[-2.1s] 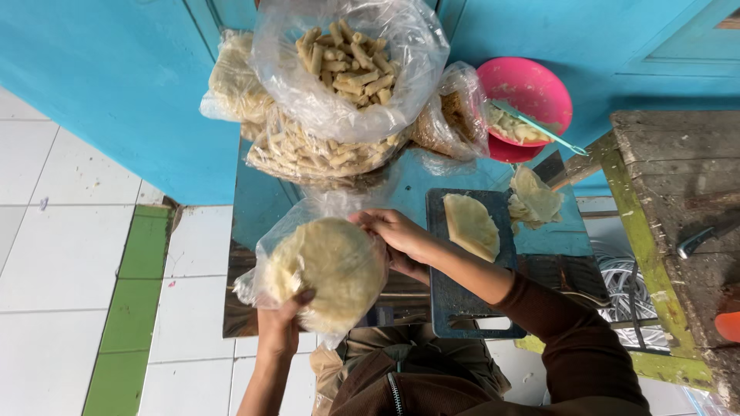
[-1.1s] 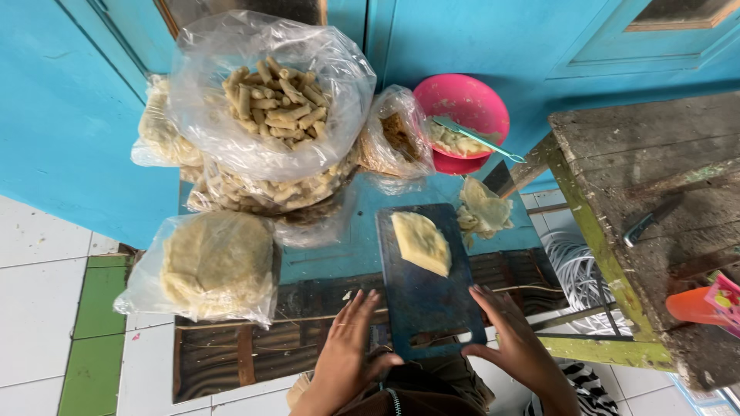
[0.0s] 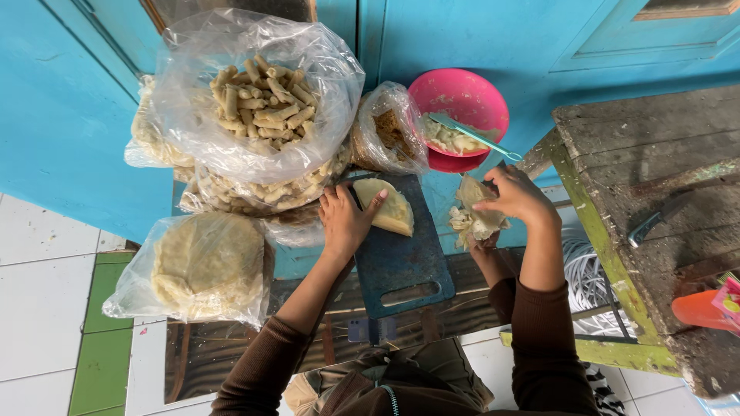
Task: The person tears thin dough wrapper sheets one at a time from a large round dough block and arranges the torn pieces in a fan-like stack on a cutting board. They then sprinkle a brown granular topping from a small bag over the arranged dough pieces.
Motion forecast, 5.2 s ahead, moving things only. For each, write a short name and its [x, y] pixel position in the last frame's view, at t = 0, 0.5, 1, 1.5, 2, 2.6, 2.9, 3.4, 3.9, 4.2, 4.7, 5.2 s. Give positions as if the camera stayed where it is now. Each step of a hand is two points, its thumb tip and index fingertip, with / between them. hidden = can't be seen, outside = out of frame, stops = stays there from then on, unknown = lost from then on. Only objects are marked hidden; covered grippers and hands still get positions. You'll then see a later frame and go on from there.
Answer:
stack of cut dough wrappers: [386, 207] [394, 215] [375, 200] [370, 228] [376, 221] [395, 220] [372, 214] [361, 230] [363, 232] [364, 234] [367, 238] [373, 253]
crumpled dough wrapper scraps: [482, 206] [492, 193] [493, 187] stops
small clump of dough crumbs: [460, 221] [460, 221] [462, 221] [488, 197] hidden hidden hidden hidden hidden hidden hidden hidden
left hand: [386, 195]/[346, 182] [395, 202]/[366, 185] [372, 192]/[339, 176] [352, 213]/[364, 209] [359, 219]/[370, 206] [374, 213]/[384, 206] [361, 214]/[369, 204] [352, 219]/[365, 220] [352, 218]/[370, 232] [352, 220]/[370, 235] [374, 247]/[375, 225] [365, 262]/[375, 240]
right hand: [471, 207]/[484, 181] [483, 197]/[492, 177] [462, 237]/[459, 206] [476, 217]/[478, 194] [482, 201]/[483, 195] [403, 208]/[407, 188] [394, 217]/[410, 176] [385, 242]/[381, 235] [378, 252]/[378, 241] [379, 249]/[379, 240] [386, 237]/[384, 235] [437, 173]/[431, 175]

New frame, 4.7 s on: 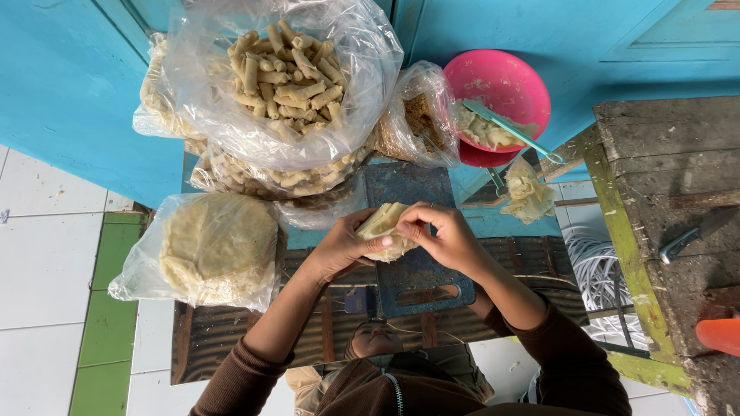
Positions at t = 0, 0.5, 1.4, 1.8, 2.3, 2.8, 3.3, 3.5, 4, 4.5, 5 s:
stack of cut dough wrappers: [385, 232] [389, 249] [384, 234] [382, 231] [384, 222] [384, 223] [355, 205] [344, 195] [349, 197] [360, 203] [363, 206]
thin dough wrapper piece: hidden [441, 183] [406, 186] [406, 186] [406, 186] [406, 186] [406, 186] hidden hidden hidden hidden
thin dough wrapper piece: hidden hidden hidden hidden hidden [431, 194] [431, 176] [408, 189] [411, 188] [408, 195] [409, 196]
left hand: [390, 240]/[390, 215] [379, 255]/[389, 230] [360, 215]/[380, 224] [366, 220]/[386, 211] [387, 245]/[388, 201] [365, 233]/[377, 203] [334, 225]/[345, 181] [318, 218]/[329, 174] [323, 221]/[333, 176] [338, 222]/[347, 183] [346, 224]/[353, 184]
right hand: [403, 230]/[400, 227] [462, 165]/[455, 167] [411, 210]/[411, 199] [386, 249]/[391, 231] [394, 236]/[398, 231] [459, 173]/[448, 172] [433, 175]/[434, 166] [408, 201]/[400, 186] [404, 205]/[396, 188] [424, 190]/[433, 181] [418, 194]/[425, 179]

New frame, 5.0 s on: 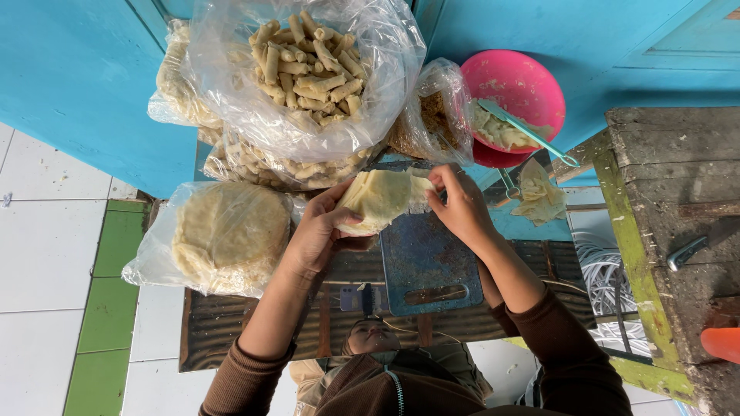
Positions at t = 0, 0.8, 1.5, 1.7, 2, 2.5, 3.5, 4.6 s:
stack of cut dough wrappers: [373, 202] [377, 205] [378, 207] [384, 211] [386, 215] [387, 216] [370, 208] [358, 199]
thin dough wrapper piece: hidden hidden hidden hidden hidden hidden [452, 170] [470, 171]
left hand: [356, 219]/[363, 180] [361, 222]/[368, 183] [363, 224]/[371, 187] [377, 229]/[382, 188] [383, 235]/[385, 196] [390, 241]/[389, 197] [354, 224]/[363, 190] [341, 212]/[346, 173]
right hand: [426, 192]/[434, 178] [426, 191]/[433, 186] [421, 190]/[424, 173] [411, 213]/[419, 202] [405, 227]/[408, 220] [414, 214]/[409, 211] [458, 169]/[459, 163] [485, 158]/[478, 153]

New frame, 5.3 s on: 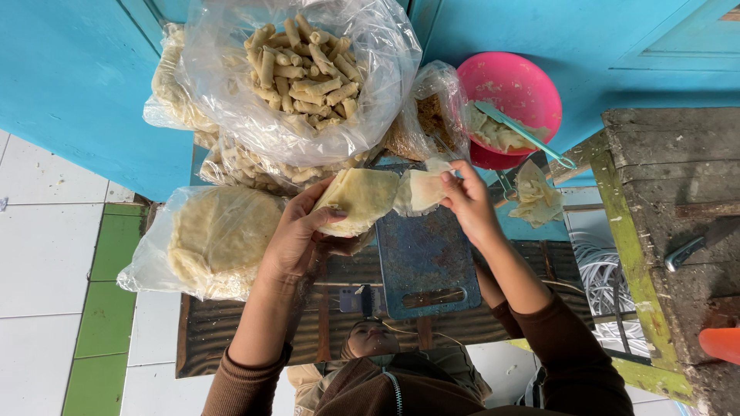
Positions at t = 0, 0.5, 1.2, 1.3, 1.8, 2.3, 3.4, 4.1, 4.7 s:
stack of cut dough wrappers: [357, 201] [359, 201] [361, 203] [361, 203] [359, 203] [357, 204] [364, 203] [380, 212] [381, 221]
thin dough wrapper piece: [429, 188] [467, 169] [475, 170] [475, 174] [414, 201] [416, 203] [413, 202] hidden hidden
left hand: [338, 216]/[342, 179] [342, 215]/[346, 176] [344, 217]/[350, 180] [344, 217]/[349, 180] [342, 216]/[348, 179] [341, 217]/[346, 180] [352, 214]/[357, 183] [383, 243]/[382, 193] [387, 236]/[385, 199]
right hand: [446, 173]/[442, 175] [480, 161]/[475, 159] [487, 162]/[486, 165] [489, 159]/[485, 159] [417, 210]/[406, 193] [423, 219]/[408, 200] [388, 221]/[394, 209] [393, 236]/[397, 222] [403, 223]/[403, 218]

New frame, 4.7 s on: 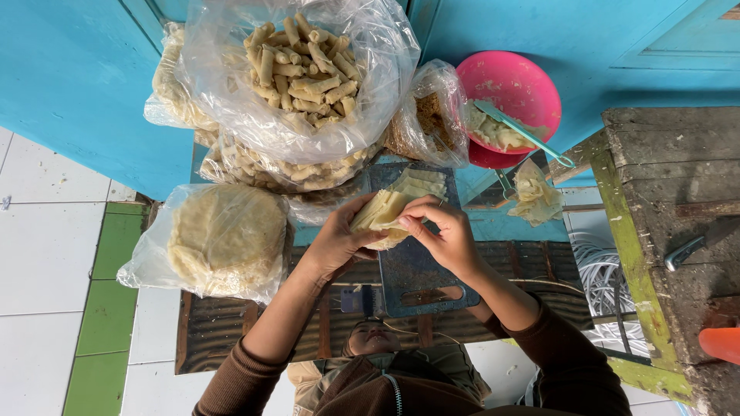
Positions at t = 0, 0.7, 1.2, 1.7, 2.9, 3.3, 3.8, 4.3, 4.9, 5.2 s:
stack of cut dough wrappers: [380, 220] [382, 219] [382, 221] [360, 200] [395, 222] [392, 219] [392, 228] [366, 206] stops
thin dough wrapper piece: hidden hidden hidden hidden hidden hidden [428, 207] [462, 181] [422, 220] [413, 229]
left hand: [386, 234]/[384, 197] [386, 231]/[380, 197] [377, 232]/[379, 199] [348, 211]/[352, 180] [371, 209]/[387, 201] [407, 247]/[390, 197] [386, 238]/[388, 203] [354, 221]/[355, 187] [357, 232]/[348, 190] [360, 233]/[352, 190]
right hand: [402, 221]/[402, 216] [402, 225]/[399, 219] [442, 187]/[432, 188] [430, 203]/[422, 189] [406, 244]/[409, 230] [406, 235]/[407, 226] [445, 203]/[435, 200] [478, 177]/[473, 175] [419, 240]/[413, 220] [427, 216]/[430, 207]

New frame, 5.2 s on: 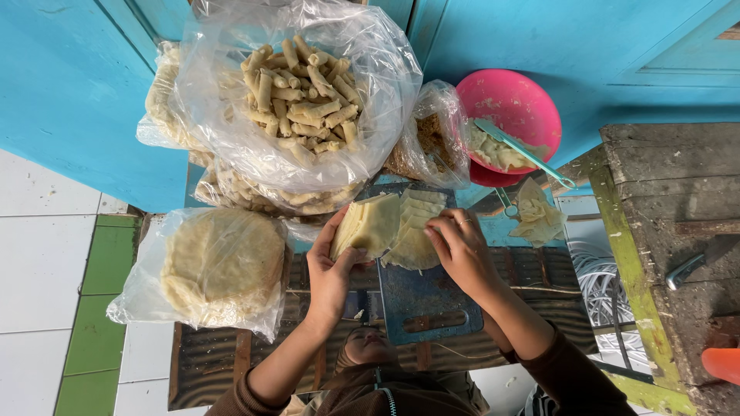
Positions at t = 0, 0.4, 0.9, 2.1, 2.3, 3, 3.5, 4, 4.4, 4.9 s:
stack of cut dough wrappers: [365, 228] [362, 227] [366, 228] [367, 231] [370, 232] [392, 243] [390, 245] [395, 275] [367, 271] [371, 233]
thin dough wrapper piece: hidden hidden hidden hidden hidden hidden [457, 211] [404, 257] [411, 252] [414, 253]
left hand: [359, 253]/[351, 208] [355, 250]/[346, 207] [357, 253]/[350, 209] [359, 251]/[355, 210] [360, 253]/[357, 210] [405, 274]/[389, 220] [388, 255]/[382, 221] [389, 278]/[391, 244] [351, 276]/[361, 244] [354, 245]/[353, 211]
right hand: [427, 234]/[430, 225] [424, 238]/[432, 230] [426, 239]/[432, 237] [424, 235]/[425, 216] [425, 235]/[430, 213] [414, 261]/[413, 252] [481, 204]/[473, 211] [419, 249]/[422, 242] [422, 239]/[427, 235] [430, 243]/[442, 230]

